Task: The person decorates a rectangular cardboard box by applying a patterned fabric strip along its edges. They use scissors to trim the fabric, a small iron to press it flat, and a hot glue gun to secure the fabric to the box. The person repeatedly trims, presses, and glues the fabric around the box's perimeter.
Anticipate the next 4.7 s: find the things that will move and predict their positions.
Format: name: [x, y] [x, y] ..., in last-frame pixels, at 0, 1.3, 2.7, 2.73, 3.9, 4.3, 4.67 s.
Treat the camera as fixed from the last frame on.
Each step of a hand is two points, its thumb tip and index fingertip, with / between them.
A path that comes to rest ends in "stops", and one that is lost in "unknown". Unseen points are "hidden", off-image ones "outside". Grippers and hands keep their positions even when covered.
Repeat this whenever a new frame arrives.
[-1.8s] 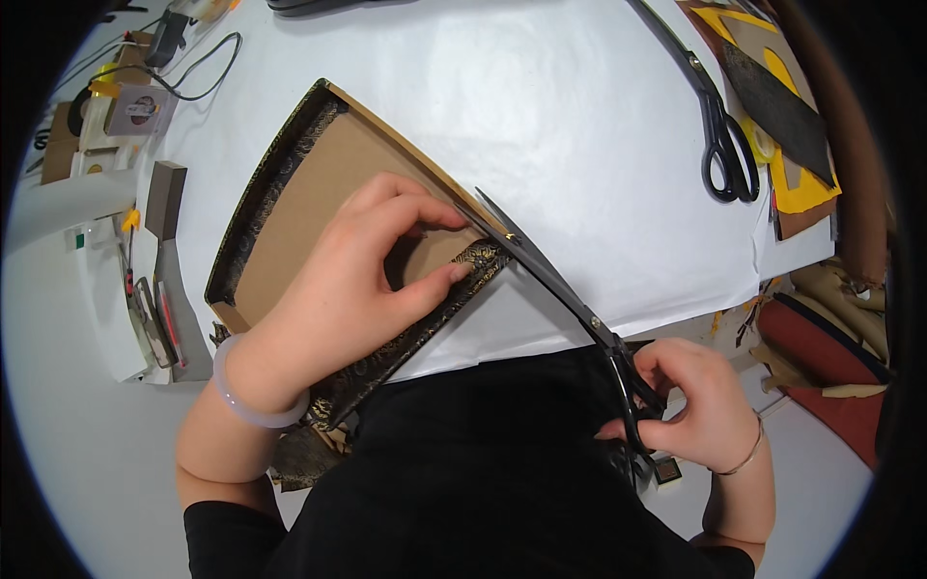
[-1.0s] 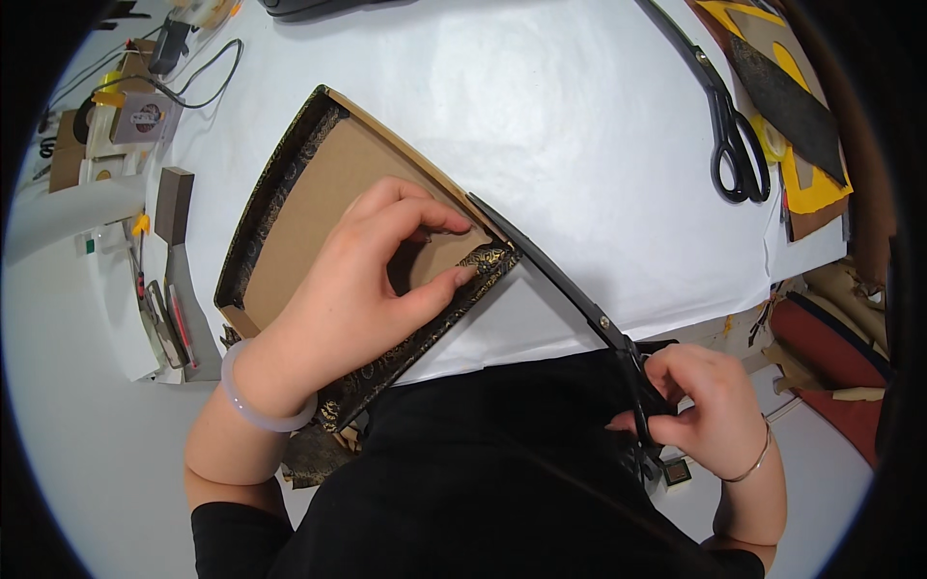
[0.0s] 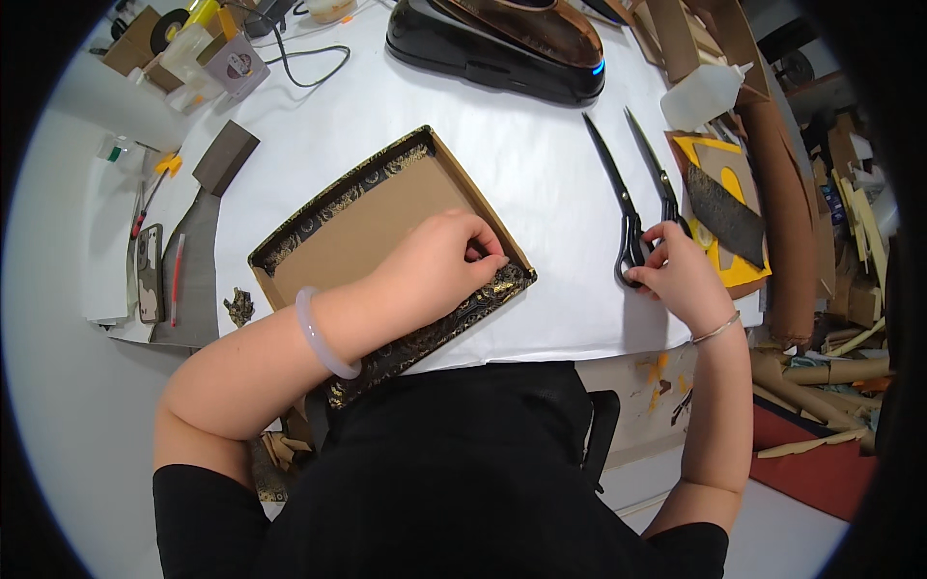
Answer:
cardboard box with black and gold fabric trim: [385, 253] [398, 252] [396, 229] [395, 231] [395, 234] [404, 242] [397, 242]
black tailor scissors: [626, 210] [597, 154] stops
black and copper cordless iron: [521, 32] [506, 0] [657, 267] [658, 267] [624, 242] [617, 243] [609, 246]
left hand: [499, 265]/[489, 264] [523, 248]/[487, 255] [511, 199]/[476, 209] [511, 199]/[477, 209] [515, 188]/[485, 195] [515, 196]/[480, 216] [502, 200]/[470, 212]
right hand: [632, 271]/[650, 246] outside [695, 275]/[720, 238] [694, 274]/[719, 237] [652, 236]/[679, 208] [642, 240]/[674, 217] [644, 238]/[677, 218]

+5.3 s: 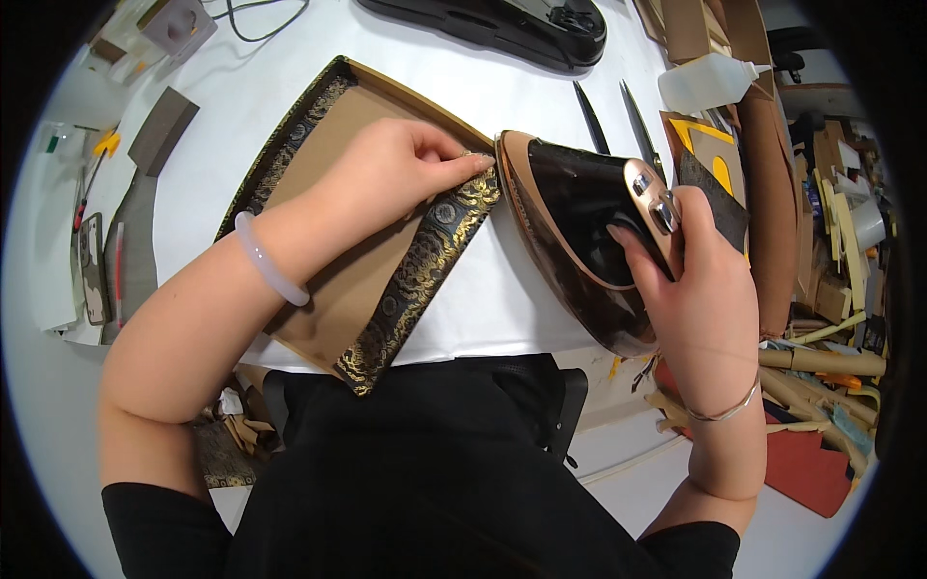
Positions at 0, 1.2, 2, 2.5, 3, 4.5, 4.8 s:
cardboard box with black and gold fabric trim: [359, 220] [358, 223] [355, 226] [353, 229] [350, 230] [341, 231] [350, 228]
black and copper cordless iron: [587, 232] [580, 245] [568, 256] [562, 259] [560, 258] [535, 274] [535, 292]
left hand: [484, 167]/[450, 176] [468, 131]/[444, 163] [453, 187]/[428, 198] [457, 155]/[433, 178] [445, 200]/[415, 213] [439, 213]/[407, 231] [429, 174]/[408, 219]
right hand: [624, 238]/[670, 227] [618, 243]/[663, 236] [613, 270]/[654, 248] [605, 256]/[654, 251] [604, 261]/[649, 246] [589, 285]/[637, 255] [575, 283]/[626, 279]

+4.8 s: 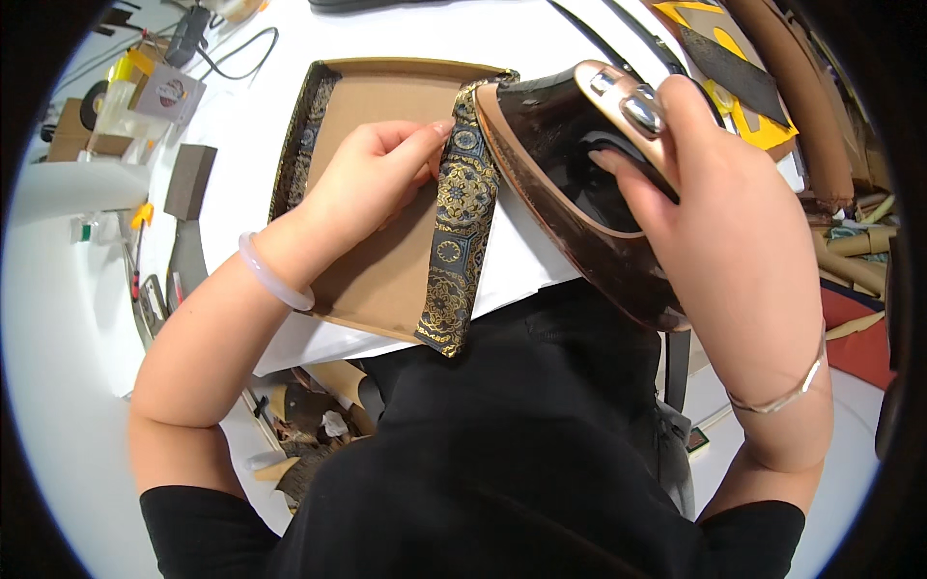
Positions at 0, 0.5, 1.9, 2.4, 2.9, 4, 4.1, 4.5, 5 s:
cardboard box with black and gold fabric trim: [388, 195] [382, 189] [385, 196] [386, 196] [384, 199] [387, 154] [390, 159] [388, 150] [387, 149]
black and copper cordless iron: [587, 181] [585, 179] [576, 182] [565, 179] [562, 192] [566, 132] [573, 149] [546, 141] [549, 135]
left hand: [445, 120]/[443, 170] [453, 160]/[439, 195] [457, 193]/[414, 220] [454, 187]/[424, 216] [428, 145]/[399, 208] [458, 171]/[417, 193] [459, 170]/[423, 192] [433, 132]/[408, 186] [438, 185]/[430, 205]
right hand: [623, 160]/[670, 133] [613, 155]/[655, 129] [605, 153]/[655, 122] [608, 157]/[646, 115] [590, 160]/[642, 136] [599, 99]/[647, 72] [612, 125]/[658, 97] [575, 111]/[621, 80] [569, 113]/[616, 82]

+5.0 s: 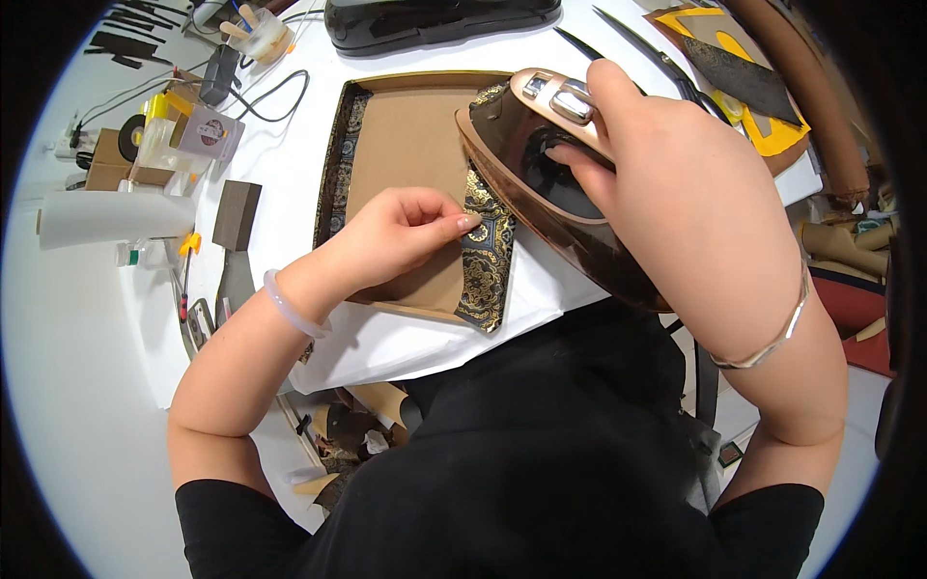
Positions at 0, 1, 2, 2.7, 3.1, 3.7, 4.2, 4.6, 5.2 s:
black and copper cordless iron: [558, 174] [559, 207] [549, 222] [543, 224] [541, 236] [565, 273] [529, 245] [517, 220] [571, 277]
left hand: [468, 219]/[462, 238] [468, 212]/[458, 243] [473, 241]/[453, 260] [471, 235]/[449, 242] [471, 266]/[443, 274] [465, 249]/[434, 260] [435, 226]/[437, 243] [446, 261]/[428, 267] [453, 261]/[428, 270]
right hand: [575, 150]/[613, 117] [588, 171]/[623, 133] [590, 193]/[624, 149] [572, 211]/[604, 179] [574, 220]/[605, 185] [596, 249]/[637, 229] [567, 222]/[590, 190] [569, 256]/[573, 217] [601, 242]/[637, 219]

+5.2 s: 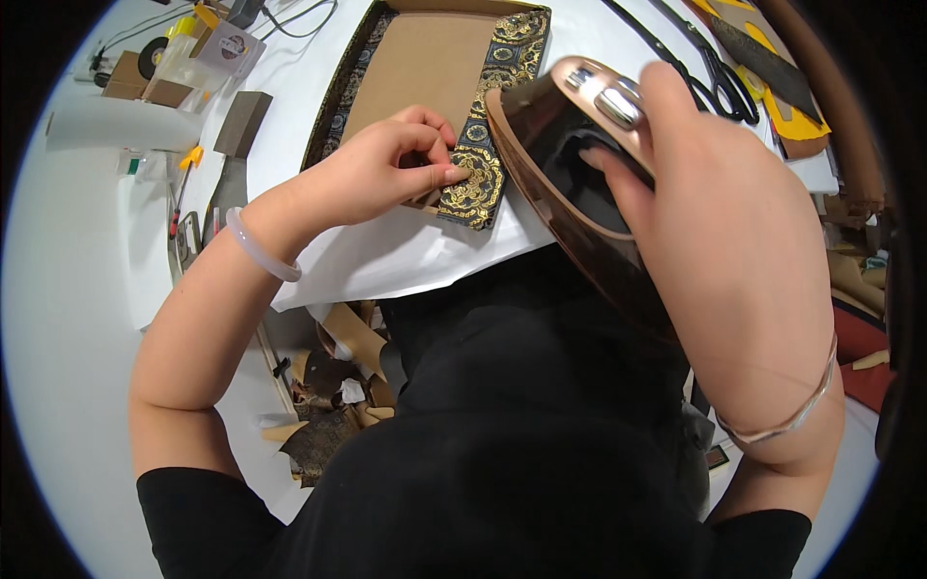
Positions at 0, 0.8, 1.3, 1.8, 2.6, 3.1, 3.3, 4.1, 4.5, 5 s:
cardboard box with black and gold fabric trim: [424, 101] [422, 101] [421, 102] [418, 102] [411, 111] [407, 113] [410, 112] [418, 109] [407, 111] [404, 89]
black and copper cordless iron: [579, 177] [515, 127] [523, 132] [555, 125] [564, 155] [562, 156] [564, 156] [521, 165] [516, 120] outside
left hand: [455, 177]/[427, 184] [453, 188]/[423, 195] [450, 180]/[427, 192] [458, 168]/[442, 180] [453, 156]/[427, 170] [461, 186]/[431, 190] [458, 189]/[426, 191] [393, 111]/[408, 121] [407, 217]/[404, 197] [376, 219]/[365, 209]
right hand: [613, 145]/[652, 119] [561, 111]/[601, 76] [567, 99]/[611, 66] [575, 86]/[618, 53] [585, 113]/[636, 85] [580, 108]/[632, 83] [583, 111]/[635, 88] [548, 129]/[595, 100] [524, 75]/[560, 30] unknown

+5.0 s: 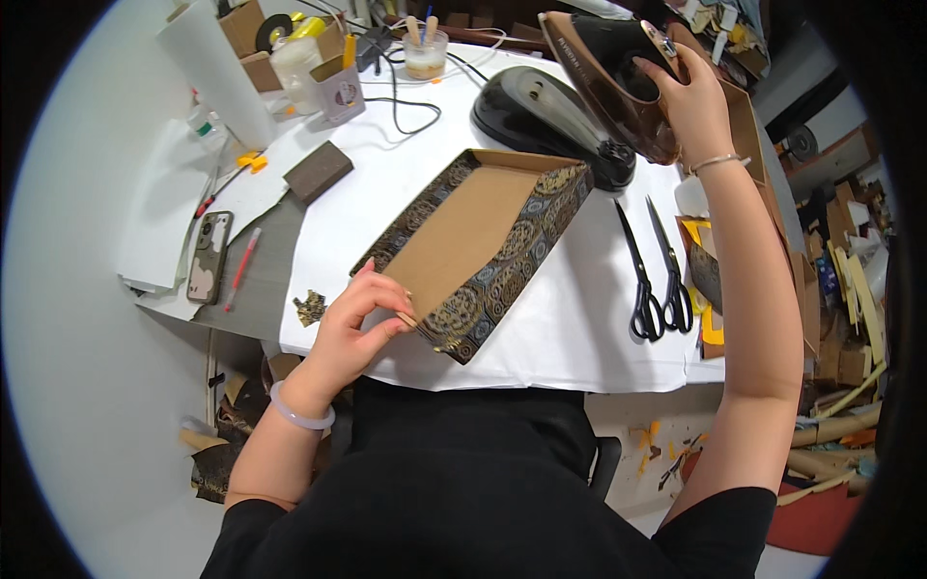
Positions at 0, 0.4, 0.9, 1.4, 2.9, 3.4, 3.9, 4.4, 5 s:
cardboard box with black and gold fabric trim: [471, 246] [475, 240] [478, 244] [457, 225] [473, 229] stops
black and copper cordless iron: [611, 80] [561, 86] [563, 94] stops
left hand: [408, 326]/[405, 317] [385, 323]/[387, 311] [383, 324]/[393, 311] [368, 325]/[376, 292] [366, 281]/[448, 307] [417, 288]/[459, 296] [421, 294]/[455, 297] [440, 282]/[462, 304] [451, 289]/[466, 304]
right hand: [641, 60]/[657, 54] [574, 60]/[595, 54] [578, 69]/[597, 59] [581, 71]/[599, 64] [458, 317]/[480, 348] [459, 329]/[481, 356] [457, 332]/[482, 359] [465, 325]/[494, 352] [482, 327]/[507, 350]

